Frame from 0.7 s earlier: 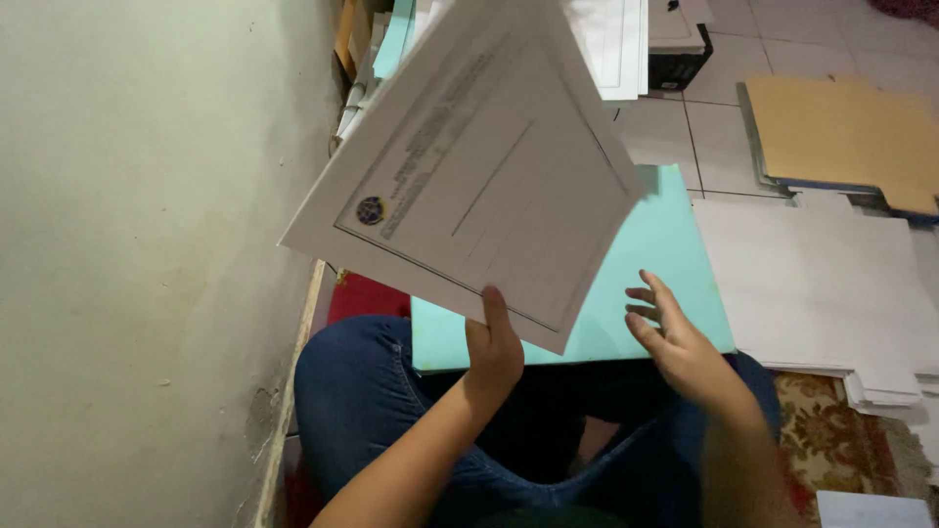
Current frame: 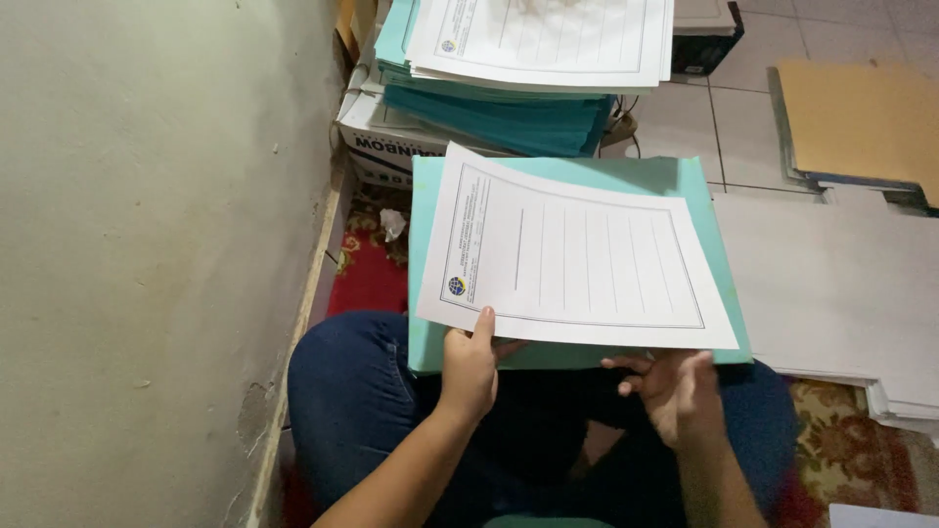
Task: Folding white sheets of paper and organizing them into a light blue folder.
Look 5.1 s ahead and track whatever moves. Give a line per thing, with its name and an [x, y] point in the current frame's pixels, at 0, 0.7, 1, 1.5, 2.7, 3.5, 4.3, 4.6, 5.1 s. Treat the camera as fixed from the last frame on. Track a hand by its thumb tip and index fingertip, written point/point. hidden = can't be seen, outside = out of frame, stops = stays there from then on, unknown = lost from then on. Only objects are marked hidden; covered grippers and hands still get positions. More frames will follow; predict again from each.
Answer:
white printed folder with logo: [569, 257] [537, 16] [536, 19] [538, 63] stops
blank white sheet with tabs: [839, 286] [839, 286] [839, 286] [839, 286] [839, 286] [837, 292] [837, 291] [839, 286] [772, 257]
left hand: [489, 304]/[484, 297] [487, 186]/[510, 196] [490, 182]/[511, 201] [501, 204]/[512, 204] [634, 277]/[642, 252] [634, 274]/[641, 250] [635, 273]/[641, 249] [633, 272]/[641, 247] [619, 272]/[637, 266]
right hand: [712, 352]/[649, 314] [587, 63]/[566, 75] [585, 71]/[576, 83] [555, 230]/[555, 241] [756, 346]/[759, 334] [742, 343]/[768, 330] [751, 340]/[751, 332] [751, 339]/[752, 341] [672, 396]/[667, 369]

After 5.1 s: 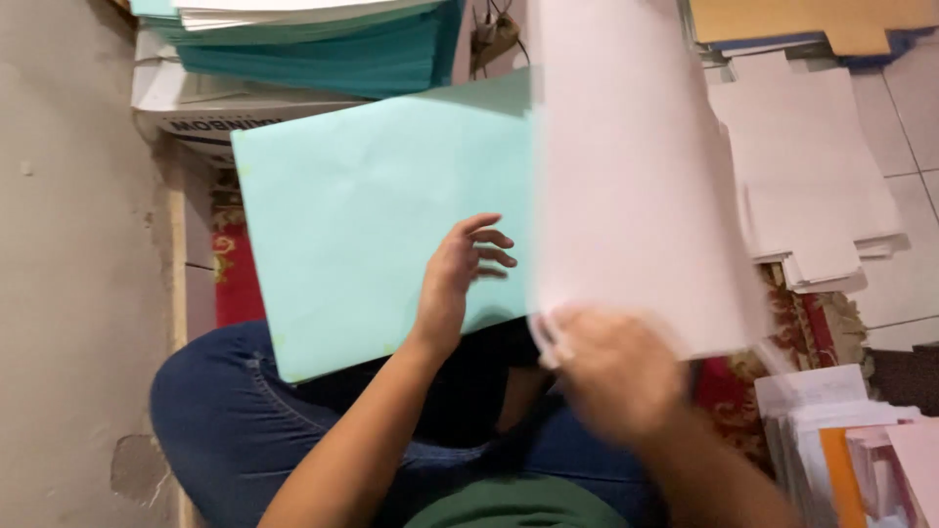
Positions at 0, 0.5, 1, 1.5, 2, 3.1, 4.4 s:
blank white sheet with tabs: [640, 176] [418, 279] [329, 267] [320, 237] [325, 226] stops
left hand: [467, 238]/[498, 220] [238, 298]/[246, 285] [107, 303]/[112, 281] [192, 287]/[152, 247] [410, 297]/[405, 268] [375, 279]/[373, 236] [377, 277]/[379, 242]
right hand: [547, 360]/[543, 329] [438, 419]/[447, 403] [493, 422]/[450, 360] [429, 325]/[424, 334] [418, 293]/[418, 254] [389, 275]/[411, 219] [399, 276]/[420, 221]

